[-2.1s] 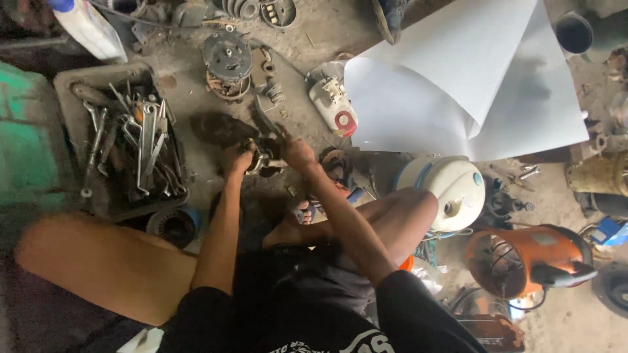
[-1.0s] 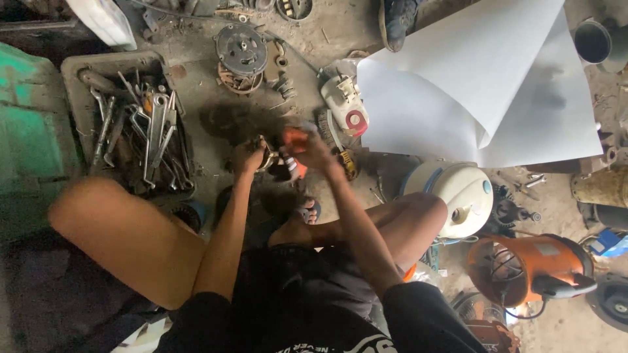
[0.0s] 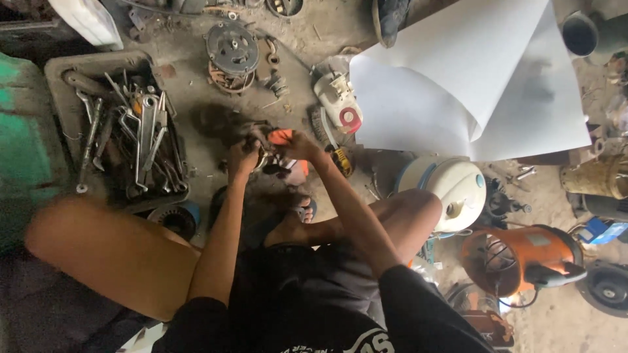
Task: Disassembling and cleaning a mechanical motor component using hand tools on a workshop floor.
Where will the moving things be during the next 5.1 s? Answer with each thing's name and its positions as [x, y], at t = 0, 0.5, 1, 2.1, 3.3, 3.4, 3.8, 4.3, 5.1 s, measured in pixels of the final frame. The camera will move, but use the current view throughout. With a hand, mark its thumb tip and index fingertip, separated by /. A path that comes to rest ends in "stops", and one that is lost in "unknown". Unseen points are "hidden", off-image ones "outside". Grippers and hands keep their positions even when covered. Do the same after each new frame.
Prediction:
metal pump housing with rotor: [263, 155] [261, 151] [264, 154] [267, 156] [267, 164] [266, 165] [268, 168] [263, 157] [249, 142]
orange and grey rag: [282, 142] [290, 151] [344, 174] [336, 203] stops
left hand: [253, 142]/[252, 147] [256, 139]/[243, 141] [251, 125]/[245, 151] [271, 145]/[254, 151] [262, 151]/[253, 159] [259, 150]/[253, 157] [250, 154]/[257, 157] [238, 147]/[254, 149] [235, 143]/[247, 145]
right hand: [274, 150]/[278, 142] [291, 137]/[301, 131] [332, 169]/[336, 165] [291, 175]/[287, 167] [287, 164]/[288, 165] [288, 166]/[290, 164] [291, 157]/[290, 155] [327, 157]/[339, 151] [327, 168]/[335, 158]

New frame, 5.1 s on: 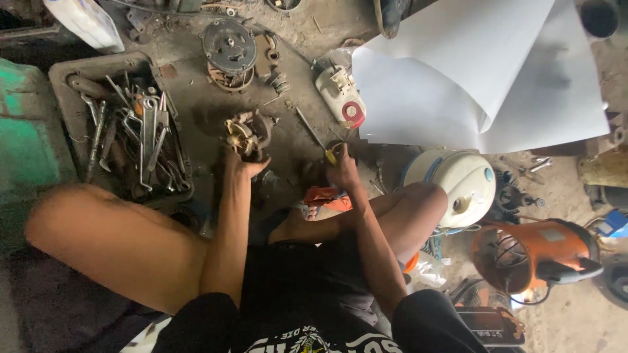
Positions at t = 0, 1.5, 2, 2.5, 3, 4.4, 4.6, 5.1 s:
metal pump housing with rotor: [248, 136] [243, 142] [266, 151] [263, 154] [255, 147] [263, 148] [263, 147] [263, 152]
wire brush with yellow-black handle: [320, 142] [327, 158] [324, 163] [300, 155] [298, 141] [268, 132] [276, 134] [277, 130]
left hand: [235, 138]/[247, 139] [244, 156]/[239, 156] [249, 159]/[246, 161] [246, 162]/[242, 163] [249, 159]/[244, 160] [266, 161]/[268, 166] [272, 163]/[270, 167] [272, 166]/[271, 169]
right hand: [327, 161]/[335, 150] [330, 179]/[337, 161] [328, 166]/[321, 161] [306, 149]/[307, 149] [306, 155]/[306, 147] [265, 160]/[267, 135] [272, 166]/[277, 137] [281, 153]/[277, 135]

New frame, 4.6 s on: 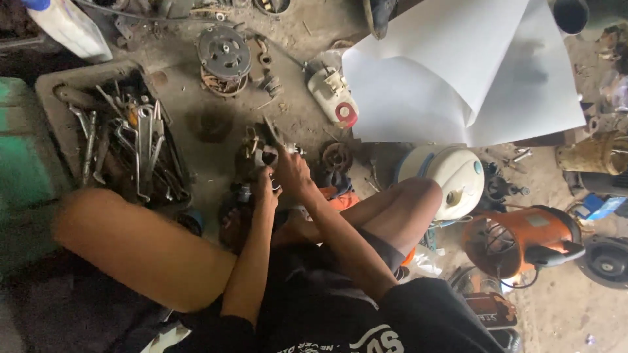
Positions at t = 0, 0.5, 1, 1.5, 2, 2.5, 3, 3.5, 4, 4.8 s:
wire brush with yellow-black handle: [278, 141] [277, 137] [277, 129] [277, 121] [271, 121] [274, 118] [268, 120] [273, 114] [275, 128] [271, 132]
right hand: [274, 172]/[278, 144] [282, 159]/[277, 142] [282, 147]/[282, 136] [282, 151]/[283, 146] [280, 146]/[281, 145] [277, 148]/[284, 142] [280, 152]/[278, 144] [276, 138]/[281, 144] [280, 158]/[281, 147] [278, 158]/[276, 140]

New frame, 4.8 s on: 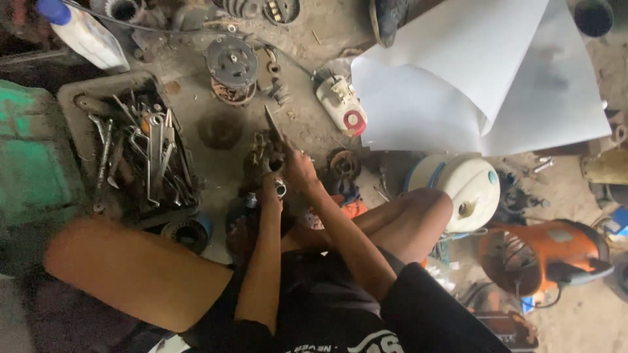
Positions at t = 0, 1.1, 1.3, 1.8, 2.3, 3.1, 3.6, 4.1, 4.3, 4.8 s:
wire brush with yellow-black handle: [278, 133] [276, 130] [285, 150] [283, 160] [283, 154] [283, 141] [283, 135] [286, 142] [278, 122] [280, 125]
left hand: [275, 173]/[274, 178] [278, 175]/[277, 180] [280, 174]/[279, 180] [287, 177]/[277, 178] [275, 174]/[272, 183] stops
right hand: [283, 159]/[282, 141] [277, 161]/[279, 138] [284, 182]/[288, 154] [279, 176]/[280, 176] [284, 175]/[283, 154] [279, 144]/[287, 144] [274, 141]/[287, 139] [292, 165]/[293, 153] [281, 144]/[285, 138] [283, 153]/[285, 147]

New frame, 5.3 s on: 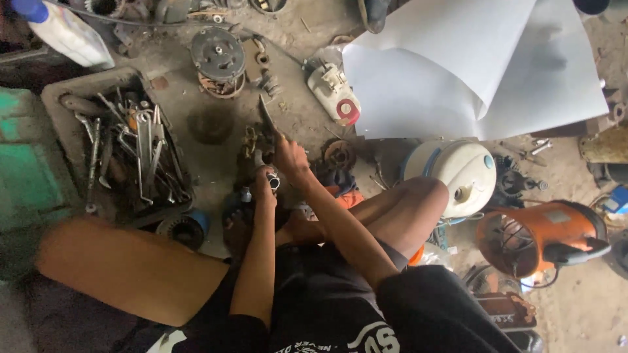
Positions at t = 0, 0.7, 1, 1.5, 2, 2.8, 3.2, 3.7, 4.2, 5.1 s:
wire brush with yellow-black handle: [272, 125] [266, 111] [275, 132] [273, 135] [265, 134] [264, 110] [271, 124] [273, 130] [275, 133] [265, 114]
right hand: [278, 154]/[276, 134] [272, 136]/[278, 135] [284, 153]/[278, 138] [287, 156]/[275, 141] [288, 154]/[269, 140] [282, 127]/[283, 114] [294, 144]/[291, 127] [291, 150]/[296, 143] [295, 158]/[297, 142] [288, 138]/[290, 126]

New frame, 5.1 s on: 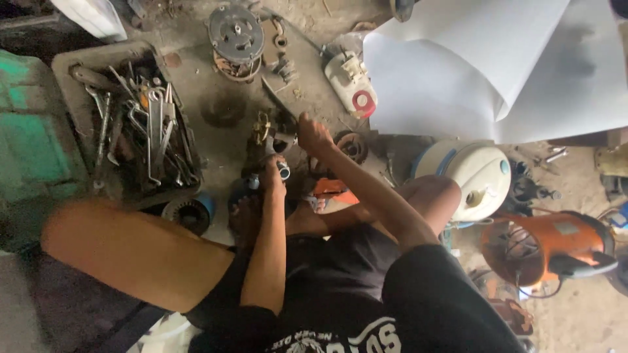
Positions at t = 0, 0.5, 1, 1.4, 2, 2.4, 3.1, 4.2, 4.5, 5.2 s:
wire brush with yellow-black handle: [285, 107] [285, 107] [291, 133] [291, 140] [312, 145] [304, 128] [318, 147] [316, 143] [310, 135] [300, 116]
right hand: [304, 134]/[307, 123] [305, 125]/[306, 124] [293, 165]/[296, 162] [299, 164]/[301, 164] [316, 171]/[324, 171] [311, 154]/[317, 149] [319, 177]/[327, 172] [319, 176]/[327, 161] [314, 158]/[323, 158] [304, 144]/[312, 144]

